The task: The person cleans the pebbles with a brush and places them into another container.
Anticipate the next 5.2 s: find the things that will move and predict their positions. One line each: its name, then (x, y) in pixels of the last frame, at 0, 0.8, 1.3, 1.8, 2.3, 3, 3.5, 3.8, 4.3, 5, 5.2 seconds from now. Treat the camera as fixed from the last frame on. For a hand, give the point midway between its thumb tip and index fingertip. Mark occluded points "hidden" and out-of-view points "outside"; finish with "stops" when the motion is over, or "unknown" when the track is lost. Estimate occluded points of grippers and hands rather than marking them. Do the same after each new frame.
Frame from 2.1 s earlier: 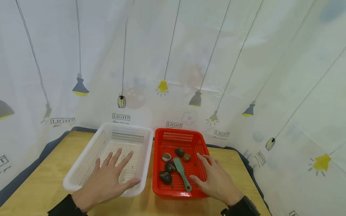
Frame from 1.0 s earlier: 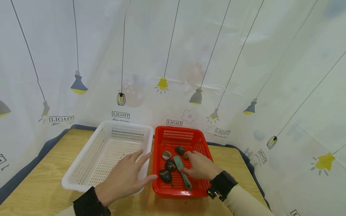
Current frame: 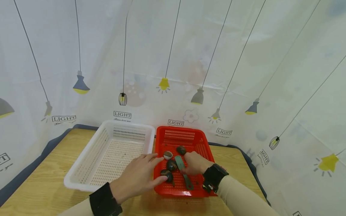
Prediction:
green scrubbing brush: (183, 170) (183, 170) (183, 168) (186, 162) (195, 151) (206, 149) (212, 152) (216, 153) (219, 153) stops
left hand: (166, 166) (173, 165) (175, 162) (175, 161) (176, 159) (185, 157) (190, 157) (192, 157) (194, 156) (192, 156) (191, 155)
right hand: (183, 167) (183, 169) (185, 169) (188, 164) (193, 152) (202, 146) (207, 148) (212, 149) (215, 149) stops

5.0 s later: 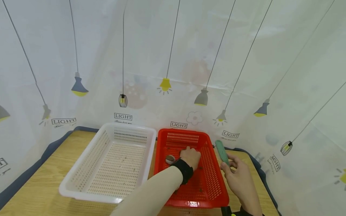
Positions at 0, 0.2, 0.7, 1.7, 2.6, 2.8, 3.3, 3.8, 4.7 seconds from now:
green scrubbing brush: (225, 158) (225, 159) (223, 158) (219, 158) (202, 163) (201, 164) (197, 164) (188, 167) (186, 166)
light brown pebble: hidden hidden hidden (186, 157) (172, 161) (170, 161) (170, 161) (173, 160) (174, 163)
left hand: (196, 160) (195, 159) (194, 161) (186, 157) (175, 161) (173, 160) (174, 159) (177, 157) (179, 159)
right hand: (221, 155) (221, 155) (220, 155) (215, 154) (199, 161) (199, 161) (194, 160) (186, 162) (183, 160)

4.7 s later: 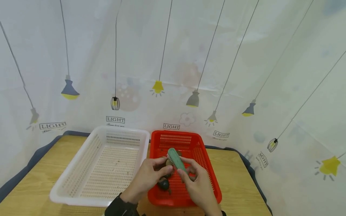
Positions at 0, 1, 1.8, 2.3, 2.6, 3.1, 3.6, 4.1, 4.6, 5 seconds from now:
green scrubbing brush: (180, 166) (180, 167) (178, 167) (175, 168) (179, 165) (177, 165) (176, 166) (174, 167) (173, 167) (178, 164)
light brown pebble: (169, 163) (169, 163) (167, 162) (167, 161) (166, 160) (166, 161) (164, 158) (162, 154) (162, 157) (165, 160)
left hand: (173, 159) (174, 160) (171, 157) (168, 157) (169, 156) (168, 156) (167, 155) (164, 152) (165, 154) (167, 155)

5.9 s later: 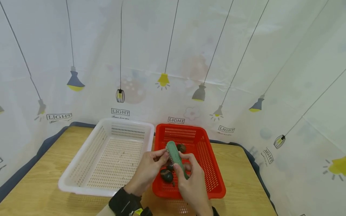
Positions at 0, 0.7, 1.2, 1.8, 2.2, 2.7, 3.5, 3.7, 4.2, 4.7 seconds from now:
green scrubbing brush: (177, 159) (181, 157) (187, 155) (186, 155) (184, 157) (182, 159) (181, 160) (180, 161) (179, 159) (180, 158)
right hand: (176, 156) (178, 154) (185, 151) (185, 152) (182, 154) (180, 156) stops

